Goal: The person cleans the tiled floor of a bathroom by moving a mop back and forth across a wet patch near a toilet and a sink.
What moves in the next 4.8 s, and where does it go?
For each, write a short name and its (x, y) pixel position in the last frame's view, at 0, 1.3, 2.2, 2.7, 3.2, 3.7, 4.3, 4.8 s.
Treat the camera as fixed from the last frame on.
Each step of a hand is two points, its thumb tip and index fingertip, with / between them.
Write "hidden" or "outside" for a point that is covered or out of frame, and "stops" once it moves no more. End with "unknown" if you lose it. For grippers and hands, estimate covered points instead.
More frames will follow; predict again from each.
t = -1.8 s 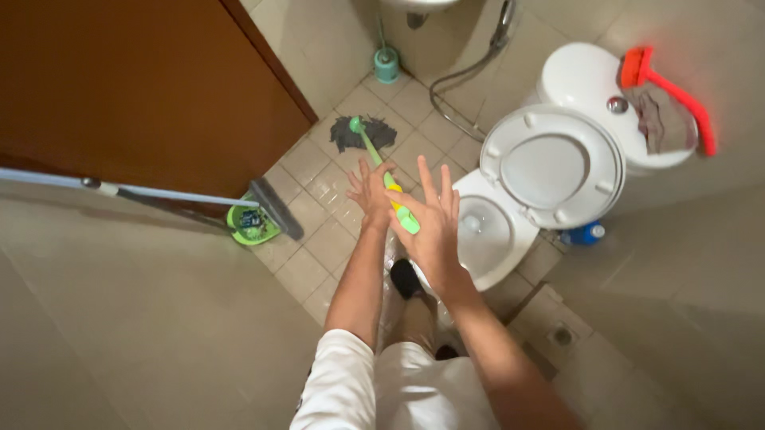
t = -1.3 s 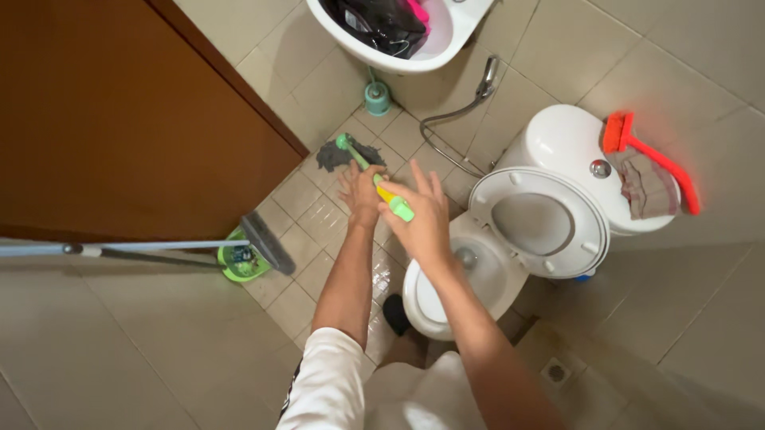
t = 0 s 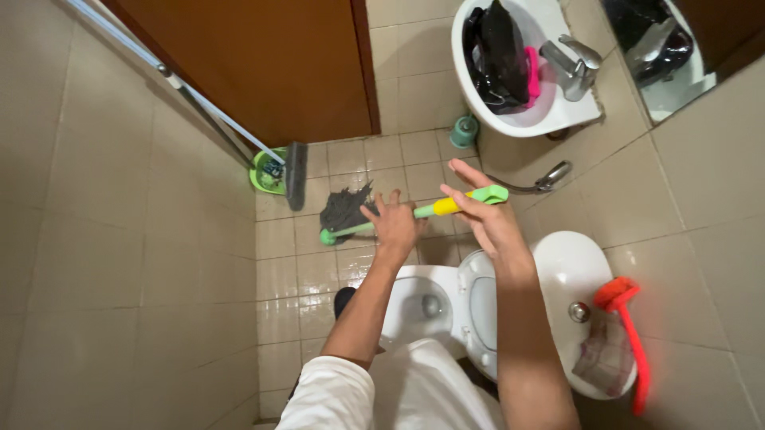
green-handled mop with grey head: (406, 216) (314, 144) (381, 174) (450, 188) (466, 200) (408, 207) (329, 223) (427, 209)
left hand: (423, 225)/(414, 212) (335, 165)/(334, 155) (400, 183)/(394, 178) (474, 210)/(471, 197) (468, 218)/(476, 202) (405, 223)/(413, 207) (336, 239)/(336, 222) (429, 228)/(439, 207)
right hand: (459, 196)/(457, 166) (303, 164)/(296, 148) (398, 151)/(391, 104) (461, 183)/(451, 134) (491, 186)/(496, 141) (448, 192)/(460, 146) (355, 211)/(370, 170) (470, 195)/(500, 141)

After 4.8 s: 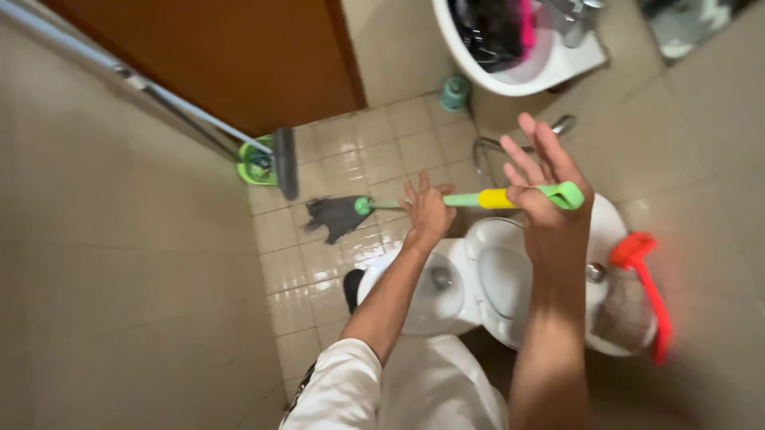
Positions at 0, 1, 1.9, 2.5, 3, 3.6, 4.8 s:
green-handled mop with grey head: (452, 201) (525, 198) (332, 241) (416, 202) (530, 191) (539, 192) (403, 222)
left hand: (448, 212)/(454, 188) (509, 212)/(511, 196) (339, 246)/(338, 230) (426, 206)/(421, 185) (517, 204)/(525, 186) (521, 202)/(528, 183) (406, 229)/(405, 211)
right hand: (520, 194)/(546, 123) (606, 174)/(624, 108) (366, 230)/(358, 187) (483, 196)/(503, 118) (619, 194)/(642, 127) (618, 186)/(639, 129) (465, 211)/(471, 161)

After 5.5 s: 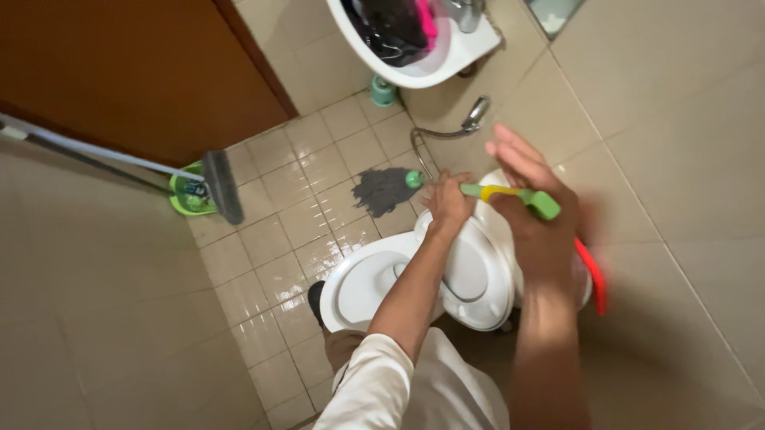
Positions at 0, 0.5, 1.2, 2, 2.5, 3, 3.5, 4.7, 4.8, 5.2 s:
green-handled mop with grey head: (466, 189) (485, 187) (357, 222) (288, 254) (350, 214) (404, 178) (385, 138) (356, 164) (363, 174) (356, 190)
left hand: (476, 199)/(472, 175) (475, 197)/(482, 186) (368, 229)/(368, 209) (315, 250)/(308, 230) (379, 212)/(371, 196) (413, 190)/(406, 178) (394, 157)/(388, 140) (374, 172)/(377, 167) (378, 175)/(378, 170) (383, 197)/(383, 179)
right hand: (495, 197)/(505, 146) (531, 174)/(549, 132) (380, 206)/(397, 131) (280, 254)/(274, 201) (350, 235)/(326, 189) (417, 217)/(409, 175) (388, 193)/(382, 159) (363, 192)/(365, 165) (370, 189)/(372, 166) (360, 216)/(357, 187)

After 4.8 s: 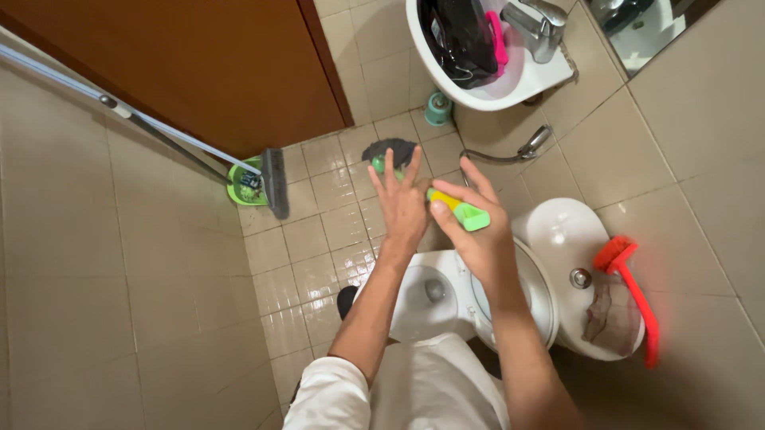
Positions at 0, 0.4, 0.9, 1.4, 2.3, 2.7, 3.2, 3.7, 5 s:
green-handled mop with grey head: (421, 189) (409, 203) (381, 168) (370, 166) (376, 218) (349, 202) (337, 203) (354, 227) (360, 213)
left hand: (430, 190)/(430, 185) (431, 211)/(431, 193) (404, 188)/(401, 176) (397, 182)/(387, 174) (406, 219)/(402, 199) (381, 213)/(375, 198) (365, 219)/(361, 205) (387, 226)/(374, 208) (386, 225)/(376, 205)
right hand: (436, 206)/(438, 183) (421, 231)/(420, 203) (389, 218)/(385, 194) (378, 211)/(376, 185) (389, 254)/(368, 220) (359, 263)/(346, 230) (344, 264)/(339, 234) (359, 257)/(351, 224) (362, 272)/(357, 250)

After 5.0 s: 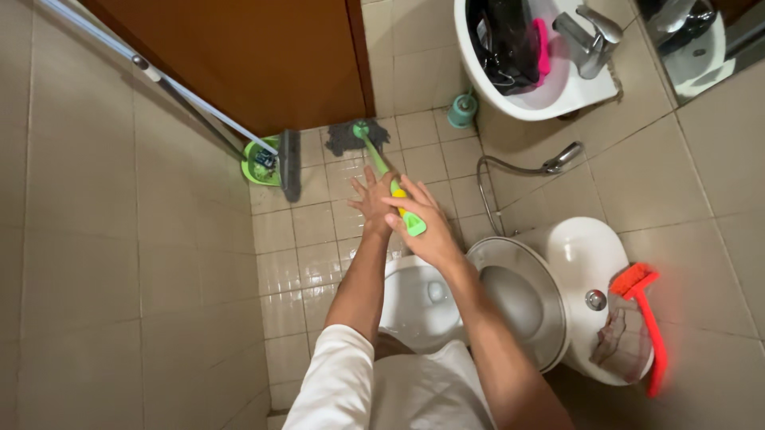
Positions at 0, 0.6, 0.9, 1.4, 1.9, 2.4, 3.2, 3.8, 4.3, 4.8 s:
green-handled mop with grey head: (384, 172) (375, 200) (376, 203) (373, 209) (378, 224) (395, 254) (401, 239) (388, 222) (331, 198) (309, 184)
left hand: (402, 192)/(394, 173) (399, 208)/(394, 193) (401, 218)/(394, 199) (403, 221)/(392, 210) (406, 234)/(399, 220) (413, 250)/(415, 231) (415, 241)/(412, 225) (408, 238)/(405, 215) (347, 216)/(348, 200) (335, 204)/(329, 185)
right hand: (387, 221)/(384, 200) (400, 234)/(393, 206) (396, 234)/(397, 213) (387, 261)/(393, 231) (395, 271)/(406, 239) (409, 255)/(404, 231) (421, 270)/(418, 238) (428, 261)/(424, 229) (340, 257)/(339, 230) (306, 238)/(306, 213)

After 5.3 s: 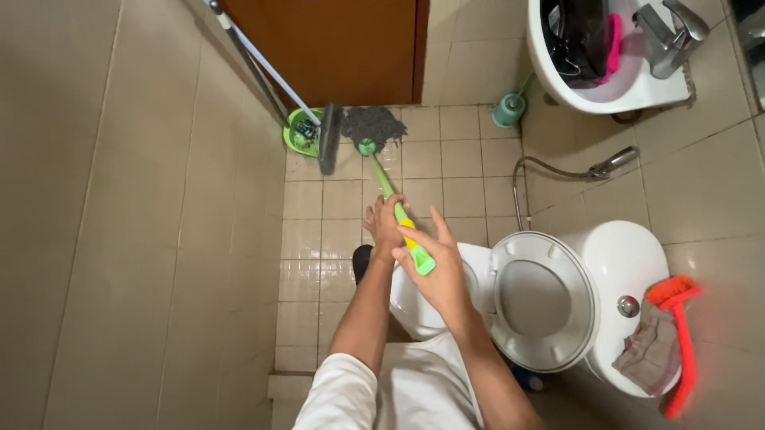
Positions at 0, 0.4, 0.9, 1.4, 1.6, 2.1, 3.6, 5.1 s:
green-handled mop with grey head: (388, 191) (403, 202) (399, 177) (386, 157) (380, 156) (383, 161) (390, 181) (415, 219)
left hand: (409, 207)/(402, 197) (417, 220)/(414, 207) (421, 195)/(416, 185) (404, 184)/(403, 169) (399, 181)/(398, 165) (406, 184)/(401, 173) (408, 205)/(409, 191) (442, 214)/(435, 209)
right hand: (394, 254)/(401, 226) (411, 272)/(418, 250) (407, 238)/(405, 215) (394, 209)/(395, 190) (386, 204)/(387, 183) (387, 208)/(393, 177) (402, 246)/(402, 219) (441, 264)/(441, 237)

